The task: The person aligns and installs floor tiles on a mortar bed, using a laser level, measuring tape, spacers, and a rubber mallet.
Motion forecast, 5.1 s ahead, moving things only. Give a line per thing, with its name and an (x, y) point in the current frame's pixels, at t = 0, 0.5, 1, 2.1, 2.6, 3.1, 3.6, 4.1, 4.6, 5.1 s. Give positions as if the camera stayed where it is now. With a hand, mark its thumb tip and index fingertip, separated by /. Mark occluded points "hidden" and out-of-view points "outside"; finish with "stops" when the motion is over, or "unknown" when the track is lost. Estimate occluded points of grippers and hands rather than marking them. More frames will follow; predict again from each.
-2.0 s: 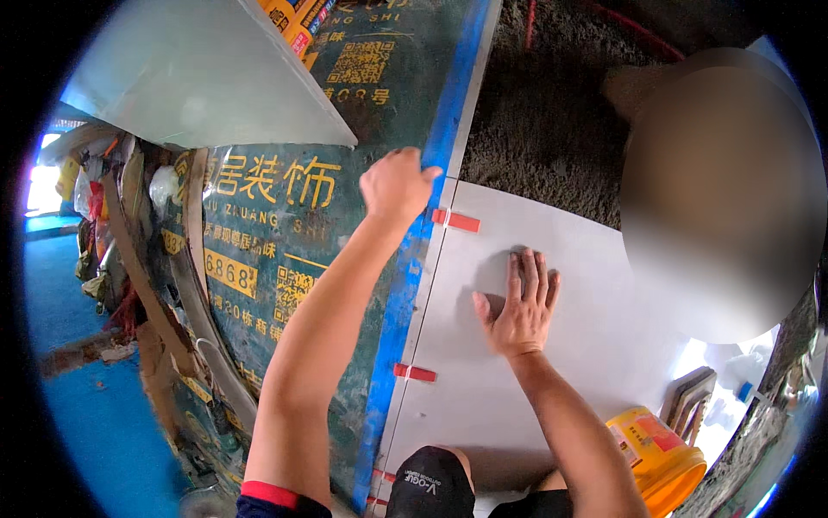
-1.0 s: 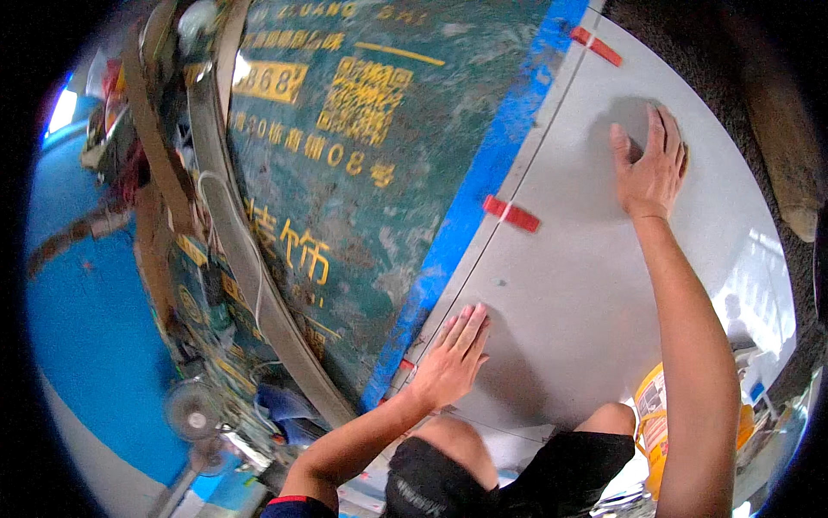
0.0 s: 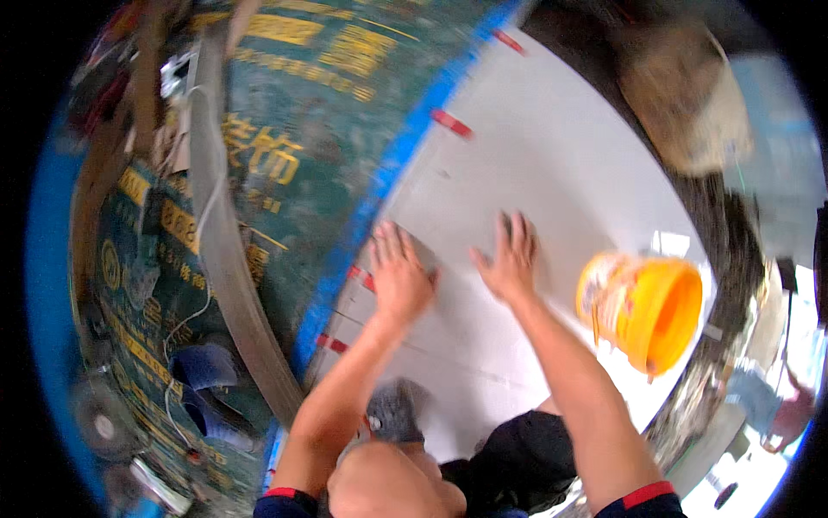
red tile leveling wedge: hidden hidden hidden (709, 349) (513, 365) (507, 356) (505, 354) (497, 351) (493, 361) (492, 376)
left hand: (441, 270)/(403, 228) (415, 279)/(381, 236) (476, 337)/(455, 298) (482, 348)/(478, 321) (485, 339)/(478, 311) (491, 341)/(483, 311) (490, 384)/(499, 372) (481, 375)/(495, 370) (455, 359)/(454, 340) (451, 351)/(442, 319)
right hand: (482, 253)/(509, 219) (668, 363)/(671, 341) (640, 382)/(644, 370) (707, 343)/(722, 326) (516, 359)/(516, 346) (505, 351)/(511, 343) (496, 351)/(509, 345) (493, 348)/(500, 342) (490, 367)/(505, 346) (484, 389)/(497, 373)

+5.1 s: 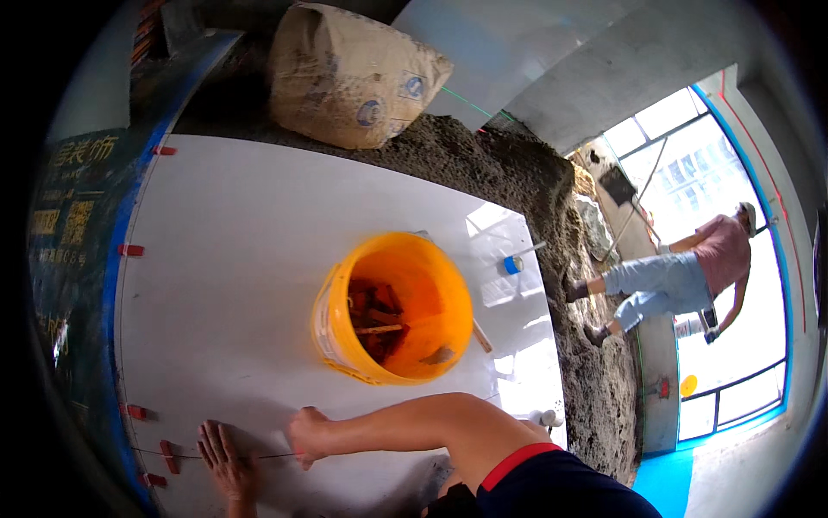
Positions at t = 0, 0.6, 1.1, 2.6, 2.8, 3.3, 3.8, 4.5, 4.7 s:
left hand: (250, 450)/(216, 425) (257, 451)/(221, 424) (267, 437)/(231, 407) (299, 474)/(240, 459) (301, 474)/(241, 460) (303, 476)/(242, 459) (301, 476)/(241, 459) (298, 478)/(241, 449) (298, 479)/(242, 450)
right hand: (309, 470)/(311, 448) (307, 464)/(325, 444) (311, 465)/(321, 453) (378, 322)/(365, 289) (376, 324)/(364, 299) (388, 316)/(381, 299) (389, 305)/(379, 296) (372, 302)/(364, 288) (341, 292)/(329, 292)

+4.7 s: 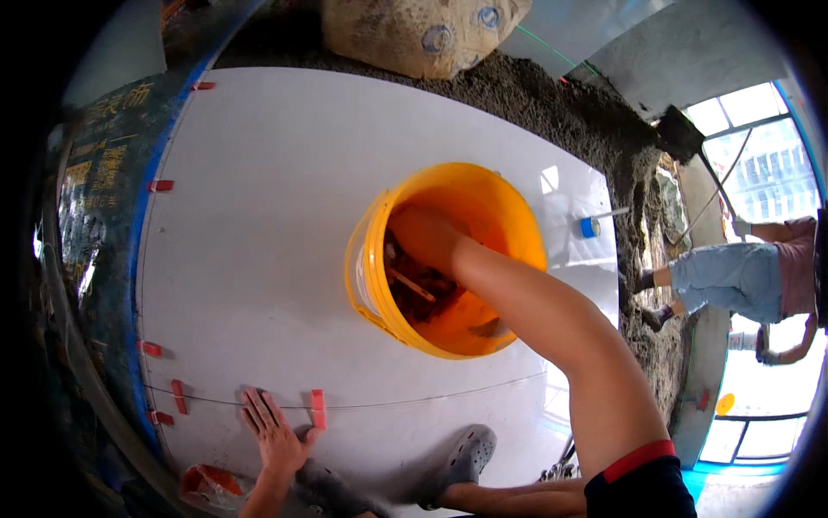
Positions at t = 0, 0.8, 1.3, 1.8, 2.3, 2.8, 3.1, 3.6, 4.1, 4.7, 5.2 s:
red tile leveling wedge: hidden hidden hidden (500, 346) (471, 386) (468, 372) (430, 380) (439, 385) (443, 394) (439, 393) (442, 404)
red tile leveling wedge: hidden (638, 329) (513, 361) (520, 332) (543, 369) (541, 372) (525, 358) (518, 360) (516, 367) stops
red tile leveling wedge: hidden (599, 316) (484, 363) (484, 337) stops
left hand: (316, 430)/(261, 393) (317, 427)/(264, 391) (302, 424)/(252, 411) (416, 429)/(381, 419) (463, 382)/(456, 370) (460, 378)/(461, 367) (421, 380)/(422, 375) (425, 387)/(427, 378) (428, 400)/(421, 382) (429, 412)/(401, 391) (411, 405)/(407, 410)
right hand: (391, 229)/(378, 228) (613, 301)/(610, 285) (491, 346)/(486, 344) (508, 326)/(497, 313) (535, 362)/(527, 347) (538, 367)/(534, 356) (512, 360)/(521, 355) (507, 363)/(516, 358) (500, 377)/(508, 362) (521, 384)/(524, 351) (521, 386)/(517, 355)

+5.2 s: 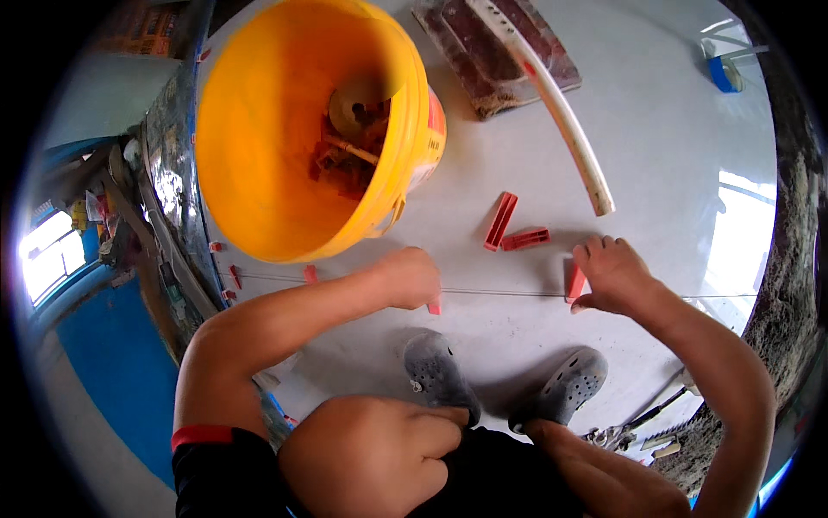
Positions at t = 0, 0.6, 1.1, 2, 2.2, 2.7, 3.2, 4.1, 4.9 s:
red tile leveling wedge: (433, 304) (540, 349) stops
red tile leveling wedge: (574, 282) (582, 288) (571, 288) (574, 308) (567, 306) (572, 295) stops
red tile leveling wedge: (525, 240) (525, 240) (525, 240) (525, 240) (525, 240) (529, 221) (603, 249) (688, 289) (608, 149)
left hand: (420, 295)/(419, 300) (584, 306)/(564, 258) (556, 300)/(546, 254) (554, 299)/(533, 276) (551, 297)/(534, 273) (526, 218)/(517, 192) (606, 259)/(612, 234) (671, 276)/(679, 267) (582, 141)/(589, 112)
right hand: (579, 309)/(588, 261) (636, 402)/(651, 396) (609, 404)/(611, 411) (611, 394)/(610, 408) (609, 393)/(609, 403) (617, 396)/(617, 404) (618, 378)/(619, 382) (626, 391)/(625, 396) (626, 389)/(625, 393)

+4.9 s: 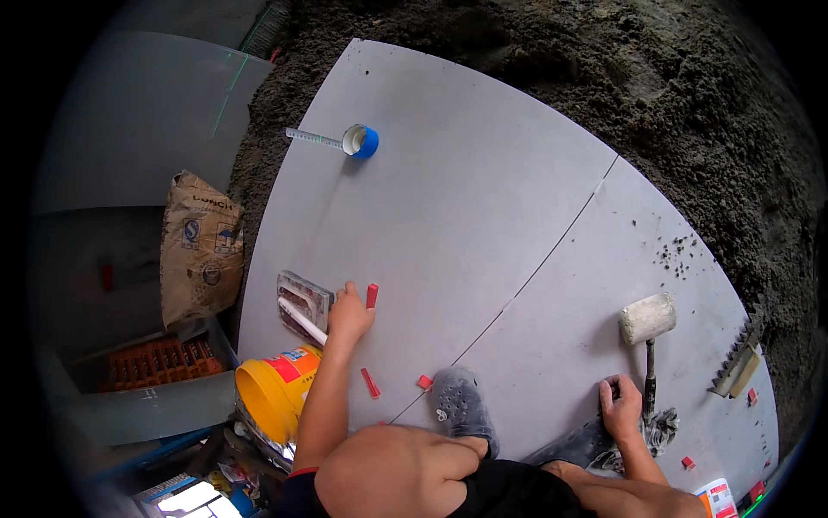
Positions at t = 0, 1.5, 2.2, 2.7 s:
red tile leveling wedge: (371, 297) (497, 296) (512, 317) (526, 305)
left hand: (366, 305)/(354, 287) (509, 310)/(474, 294) (510, 319)/(501, 316) (422, 374)/(407, 368)
right hand: (605, 385)/(610, 387) (641, 373)/(659, 365) (637, 365)/(651, 358) (677, 373)/(683, 372)

